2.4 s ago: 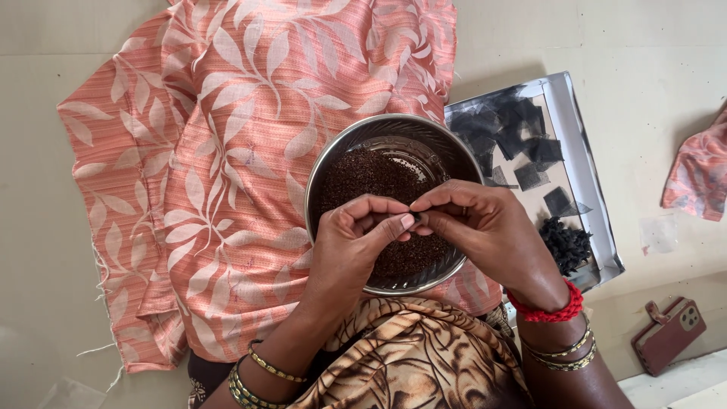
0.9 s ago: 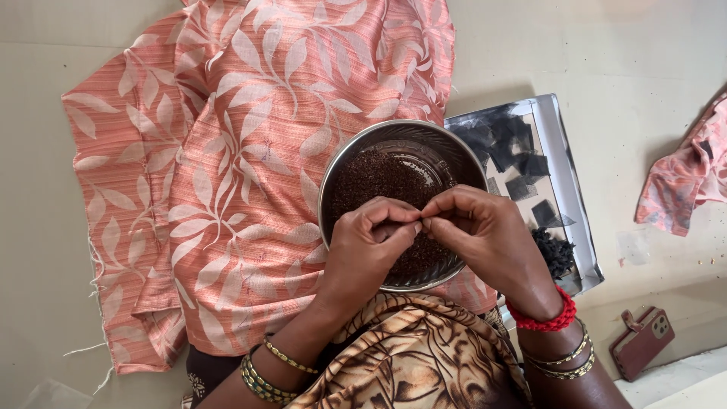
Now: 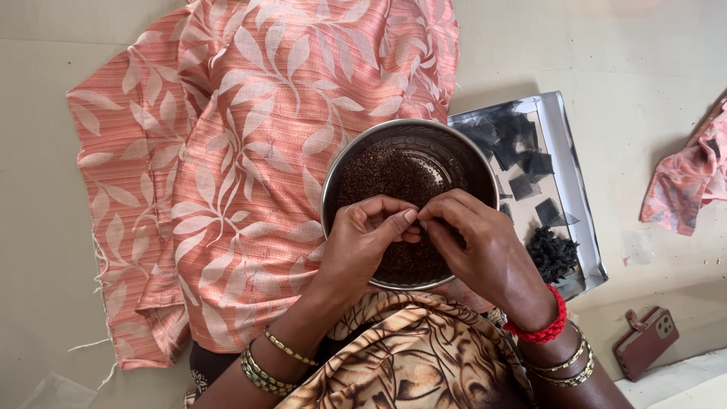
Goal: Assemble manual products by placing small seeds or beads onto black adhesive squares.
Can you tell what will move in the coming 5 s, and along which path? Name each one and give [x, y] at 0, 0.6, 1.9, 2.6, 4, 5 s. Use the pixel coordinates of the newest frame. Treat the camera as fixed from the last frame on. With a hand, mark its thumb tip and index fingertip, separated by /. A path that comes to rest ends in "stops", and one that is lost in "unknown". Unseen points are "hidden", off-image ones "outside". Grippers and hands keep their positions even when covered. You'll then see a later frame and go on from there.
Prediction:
black mesh square: [417, 220] [419, 216] [455, 199] hidden hidden hidden
black mesh square: hidden hidden hidden hidden [491, 179] [388, 195]
steel bowl of seeds: [410, 204] [410, 204] [410, 204] [410, 204] [410, 204] [394, 209]
left hand: [410, 215]/[418, 212] [414, 221]/[417, 213] [430, 231]/[432, 212] [401, 209]/[411, 205] [399, 197]/[409, 188] [373, 193]/[384, 191]
right hand: [429, 228]/[429, 215] [429, 220]/[427, 206] [460, 210]/[464, 199] [507, 175]/[505, 173] [485, 188]/[491, 172] [457, 186]/[463, 140]

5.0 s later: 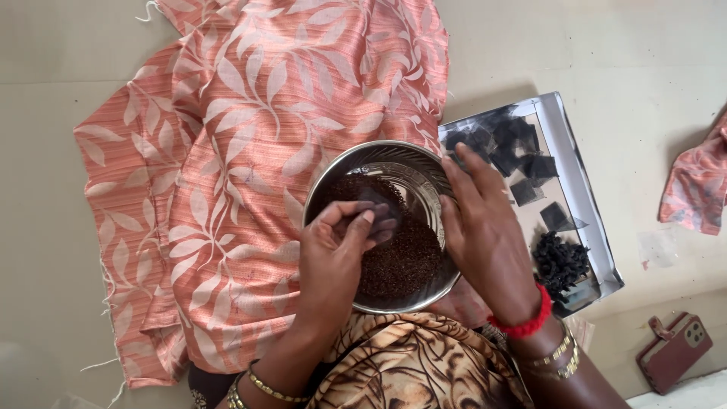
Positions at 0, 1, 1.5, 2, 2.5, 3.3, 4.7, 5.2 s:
black mesh square: [381, 212] [393, 234] [392, 236] [395, 235] [400, 236] [401, 238] [404, 234] [402, 232]
left hand: [366, 212]/[377, 208] [388, 231]/[400, 222] [390, 232]/[404, 225] [389, 235]/[402, 225] [391, 235]/[405, 224] [387, 234]/[397, 228] stops
right hand: [447, 202]/[450, 158] [412, 239]/[401, 229] [414, 230]/[402, 223] [417, 233]/[407, 223] [416, 231]/[404, 205] [415, 229]/[410, 223] [426, 230]/[409, 228] [415, 234]/[406, 225]

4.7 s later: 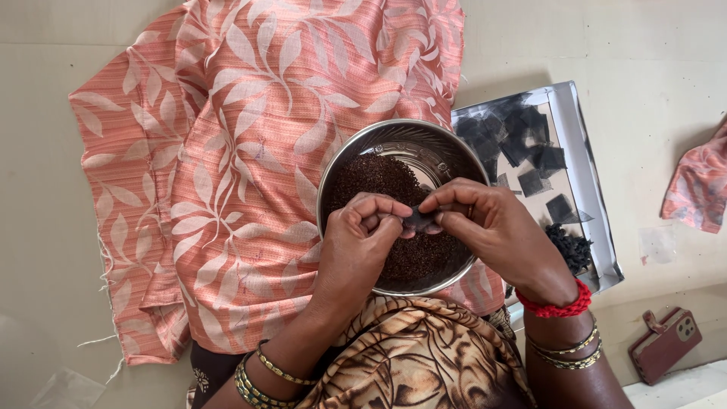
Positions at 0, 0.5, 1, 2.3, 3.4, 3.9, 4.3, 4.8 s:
left hand: [399, 218]/[411, 216] [402, 218]/[411, 213] [407, 211]/[413, 200] [409, 214]/[412, 206] [414, 213]/[419, 207] [421, 225]/[426, 218] [418, 228]/[421, 222] [418, 209]/[429, 215]

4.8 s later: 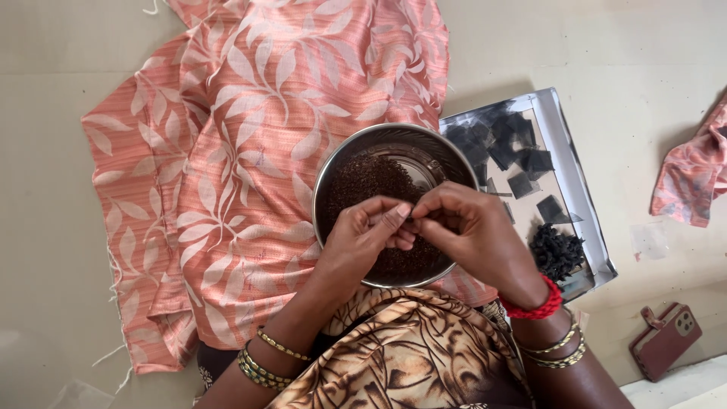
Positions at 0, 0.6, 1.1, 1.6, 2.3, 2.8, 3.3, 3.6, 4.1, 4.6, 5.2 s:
black mesh square: [411, 218] [415, 216] [412, 212] [421, 217] [404, 213] [489, 202] hidden hidden hidden hidden hidden
black mesh square: hidden hidden hidden hidden hidden hidden hidden hidden [488, 117] [483, 122] [420, 199]
left hand: [404, 210]/[415, 215] [410, 222]/[412, 216] [404, 207]/[415, 212] [415, 222]/[413, 211] [397, 222]/[401, 213] [405, 221]/[407, 203] [391, 220]/[398, 216] [392, 219]/[398, 213] [390, 218]/[397, 214] [387, 212]/[396, 209] [396, 210]/[399, 192]
right hand: [420, 224]/[417, 219] [424, 214]/[417, 211] [419, 215]/[420, 207] [423, 217]/[423, 206] [417, 214]/[418, 209] [493, 206]/[495, 197] [513, 213]/[510, 209] [513, 185]/[522, 180] [479, 124]/[495, 112] [480, 129]/[485, 127] [441, 198]/[435, 177]

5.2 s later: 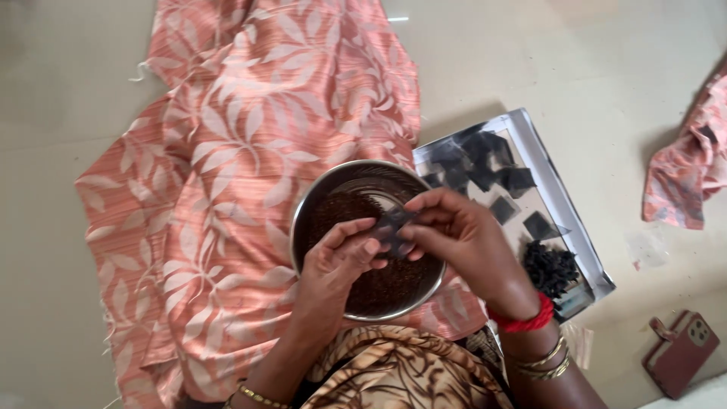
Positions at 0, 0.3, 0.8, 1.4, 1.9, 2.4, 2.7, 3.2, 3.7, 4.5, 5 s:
black mesh square: [393, 231] [356, 248] [359, 252] [369, 260] [371, 257] [363, 251] [365, 254] [369, 254] [371, 254] [371, 252] [377, 250]
left hand: [370, 244]/[374, 224] [348, 239]/[358, 233] [347, 243]/[360, 232] [361, 254]/[377, 247] [358, 249]/[376, 243] [347, 244]/[361, 235] [352, 246]/[369, 238] [356, 249]/[374, 242] [361, 248]/[377, 243] [356, 249]/[365, 242] [355, 251]/[366, 249]
right hand: [412, 229]/[405, 209] [389, 253]/[391, 230] [406, 288]/[379, 263] [386, 254]/[372, 249] [402, 253]/[391, 237] [397, 289]/[381, 281] [383, 263]/[374, 257] [391, 256]/[381, 244] [377, 247]/[374, 234] [388, 243]/[375, 244] [388, 259]/[375, 246]

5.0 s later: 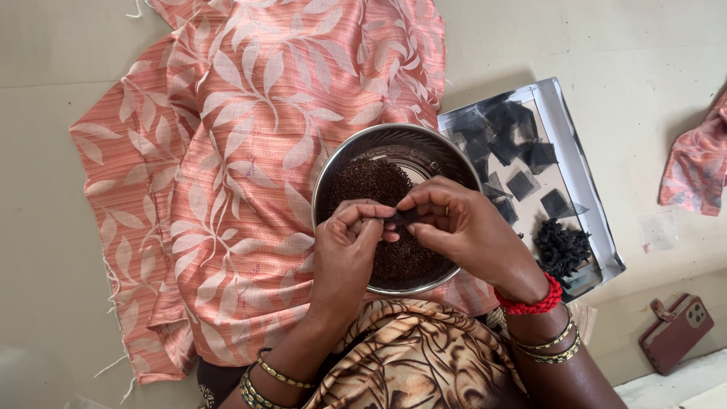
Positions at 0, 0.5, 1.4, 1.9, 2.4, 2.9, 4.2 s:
left hand: [380, 218]/[391, 216] [388, 223]/[400, 217] [393, 221]/[389, 212] [396, 222]/[399, 212] [399, 224]/[402, 216] [397, 226]/[398, 213] [403, 230]/[406, 222]
right hand: [415, 228]/[401, 214] [410, 223]/[409, 211] [414, 228]/[405, 207] [421, 221]/[422, 211] [423, 226]/[422, 216] [416, 225]/[415, 221] [416, 227]/[417, 225]

